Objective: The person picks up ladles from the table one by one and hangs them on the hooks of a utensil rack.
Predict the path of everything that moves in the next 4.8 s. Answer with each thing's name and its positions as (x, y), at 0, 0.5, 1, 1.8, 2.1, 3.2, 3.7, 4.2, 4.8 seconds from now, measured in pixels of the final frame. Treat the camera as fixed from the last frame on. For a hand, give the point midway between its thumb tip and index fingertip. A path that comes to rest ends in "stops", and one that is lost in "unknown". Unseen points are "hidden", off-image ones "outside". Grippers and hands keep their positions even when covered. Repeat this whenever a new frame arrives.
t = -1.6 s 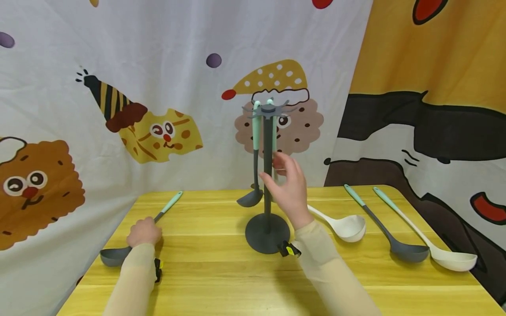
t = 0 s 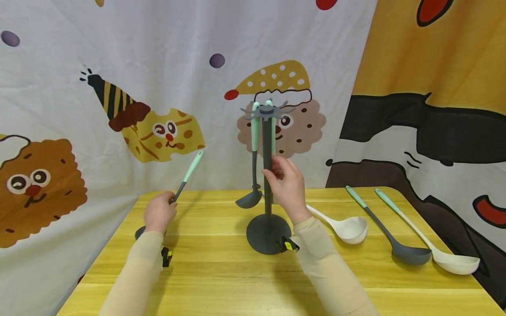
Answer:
small dark ladle with mint handle: (173, 200) (186, 188) (198, 177) (220, 165) (225, 165) (244, 171) (246, 171) (252, 170) (252, 170)
left hand: (175, 202) (187, 191) (200, 182) (223, 176) (228, 177) (247, 186) (250, 186) (238, 168) (233, 127)

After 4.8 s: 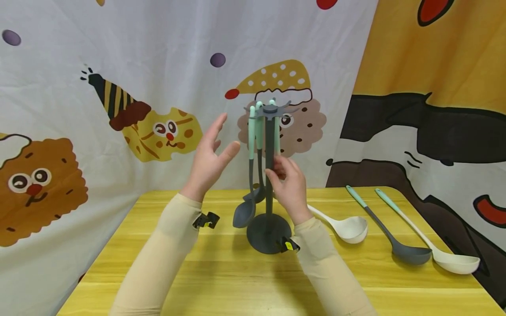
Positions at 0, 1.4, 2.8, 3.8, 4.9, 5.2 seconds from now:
left hand: (233, 126) (253, 110) stops
right hand: (269, 166) (269, 166) (302, 172) unknown

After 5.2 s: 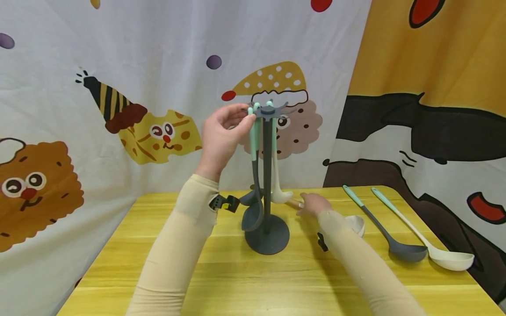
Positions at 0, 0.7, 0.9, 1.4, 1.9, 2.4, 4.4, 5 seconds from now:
white ladle with wooden handle: (319, 213) (320, 213) (320, 211) (319, 196) (321, 191) (320, 184) (307, 158) (300, 159)
right hand: (301, 204) (309, 211) (311, 209) (316, 197) (320, 191) (319, 184) (302, 159) (295, 160)

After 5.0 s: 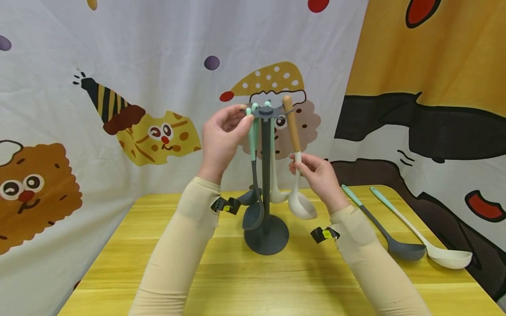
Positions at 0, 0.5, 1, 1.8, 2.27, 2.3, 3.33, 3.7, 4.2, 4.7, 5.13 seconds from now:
right hand: (294, 160) (290, 161) (285, 166) (290, 166) (293, 167) (293, 167) (304, 189) unknown

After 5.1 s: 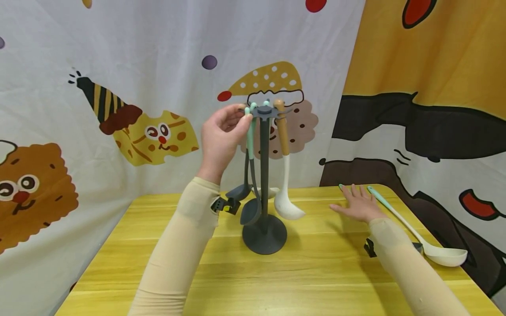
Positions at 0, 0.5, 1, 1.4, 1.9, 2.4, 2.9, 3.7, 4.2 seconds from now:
large dark ladle with mint handle: (375, 222) (375, 222) (375, 222) (374, 221) (374, 221) (374, 221) (370, 216) (362, 208) (352, 198)
right hand: (339, 197) (350, 199) (358, 206) (366, 214) (369, 219) (373, 219) unknown

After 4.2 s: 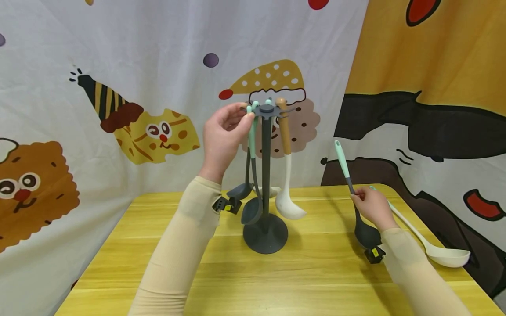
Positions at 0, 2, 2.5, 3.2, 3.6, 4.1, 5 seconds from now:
large dark ladle with mint handle: (354, 197) (322, 169) (309, 172) (295, 174) (291, 176) (284, 181) (276, 183)
right hand: (355, 196) (324, 178) (310, 183) (296, 189) (292, 191) (285, 193) (277, 193)

